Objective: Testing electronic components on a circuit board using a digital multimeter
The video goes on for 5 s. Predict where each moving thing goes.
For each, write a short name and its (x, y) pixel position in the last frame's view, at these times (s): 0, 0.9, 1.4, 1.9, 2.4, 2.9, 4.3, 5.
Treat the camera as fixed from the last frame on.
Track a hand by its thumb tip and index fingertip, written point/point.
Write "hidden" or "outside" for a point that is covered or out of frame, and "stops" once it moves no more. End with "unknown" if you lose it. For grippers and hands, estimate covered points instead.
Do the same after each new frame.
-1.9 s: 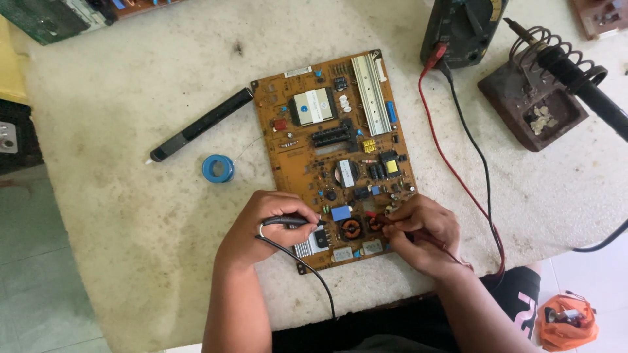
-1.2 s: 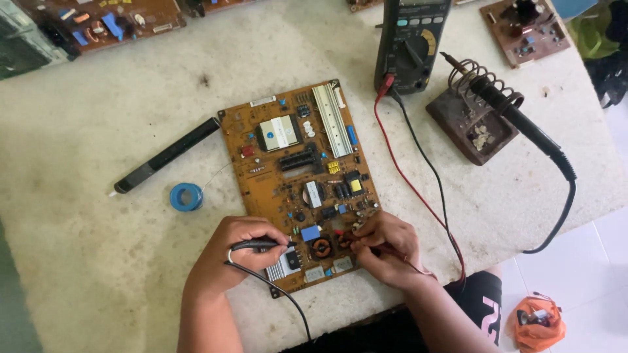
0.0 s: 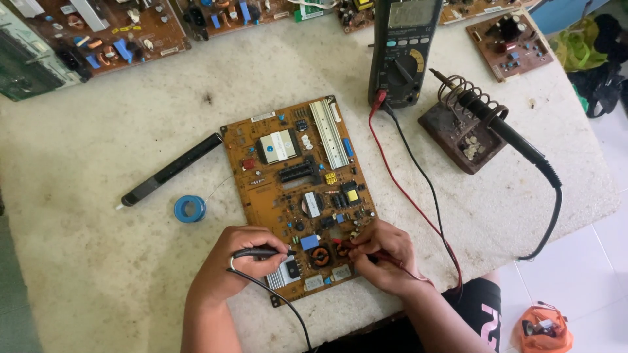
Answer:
black multimeter probe: (262, 252) (263, 251) (263, 251) (262, 250) (246, 241) (241, 244) (241, 242) (255, 247)
red multimeter probe: (362, 249) (362, 249) (363, 249) (360, 248) (360, 248) (353, 256) (335, 268) (335, 269)
left hand: (283, 260)/(287, 258) (284, 258)/(287, 256) (283, 257)/(288, 255) (283, 257)/(287, 257) (271, 247)/(275, 241) (267, 247)/(266, 243) (266, 247)/(267, 243) (281, 252)/(282, 248)
right hand: (353, 250)/(366, 259) (353, 249)/(370, 259) (353, 248)/(366, 258) (351, 249)/(365, 258) (350, 249)/(365, 258) (343, 260)/(361, 269) (328, 271)/(342, 277) (325, 270)/(338, 278)

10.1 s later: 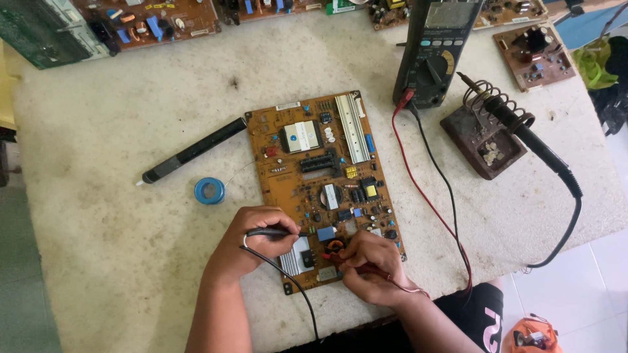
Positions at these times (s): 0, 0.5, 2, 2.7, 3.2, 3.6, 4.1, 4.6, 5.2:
black multimeter probe: (274, 231) (275, 231) (273, 230) (269, 230) (263, 218) (272, 220) stops
red multimeter probe: (353, 264) (359, 257) (352, 206) stops
left hand: (297, 239)/(298, 237) (297, 238)/(299, 236) (294, 238)/(295, 236) (293, 237)/(292, 235) (290, 217)/(287, 212) (294, 220)/(295, 215) stops
right hand: (346, 263)/(359, 270) (360, 259)/(366, 262) (340, 209)/(349, 210) (333, 210)/(343, 213) stops

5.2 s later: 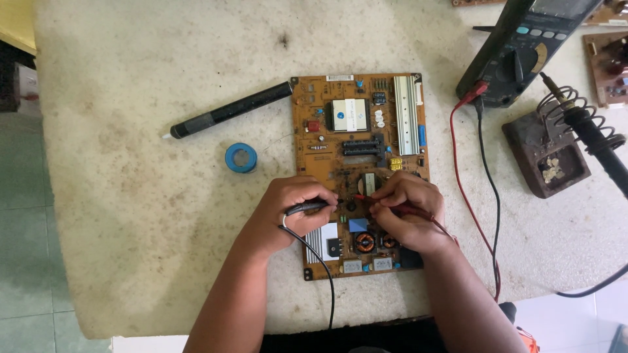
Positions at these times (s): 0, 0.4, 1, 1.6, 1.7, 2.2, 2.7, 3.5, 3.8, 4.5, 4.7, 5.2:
black multimeter probe: (312, 205) (312, 205) (304, 200) (313, 197) (313, 197) (321, 200) stops
left hand: (334, 209)/(336, 207) (333, 208)/(336, 206) (331, 202)/(333, 197) (341, 194)/(340, 191) (341, 193)/(339, 191) (344, 191)/(341, 195) (346, 191)/(344, 196) stops

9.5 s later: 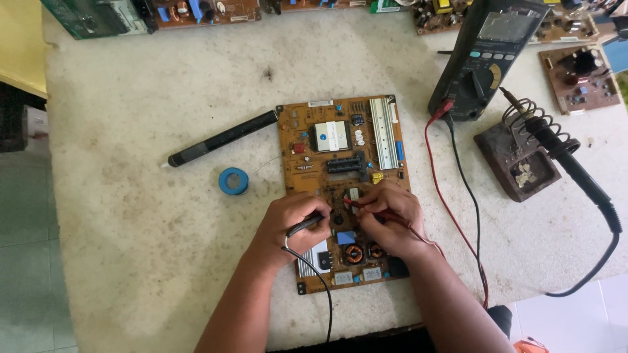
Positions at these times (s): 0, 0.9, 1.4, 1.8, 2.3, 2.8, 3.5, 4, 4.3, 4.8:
black multimeter probe: (307, 223) (307, 222) (307, 223) (306, 223) (295, 212) (298, 212) stops
left hand: (332, 218)/(328, 218) (330, 215)/(328, 216) (331, 218)/(328, 218) (330, 217)/(328, 218) (316, 200)/(315, 202) (316, 197)/(315, 202) (318, 197)/(317, 201) (317, 198)/(317, 200) (318, 197)/(316, 202) (322, 202)/(322, 202)

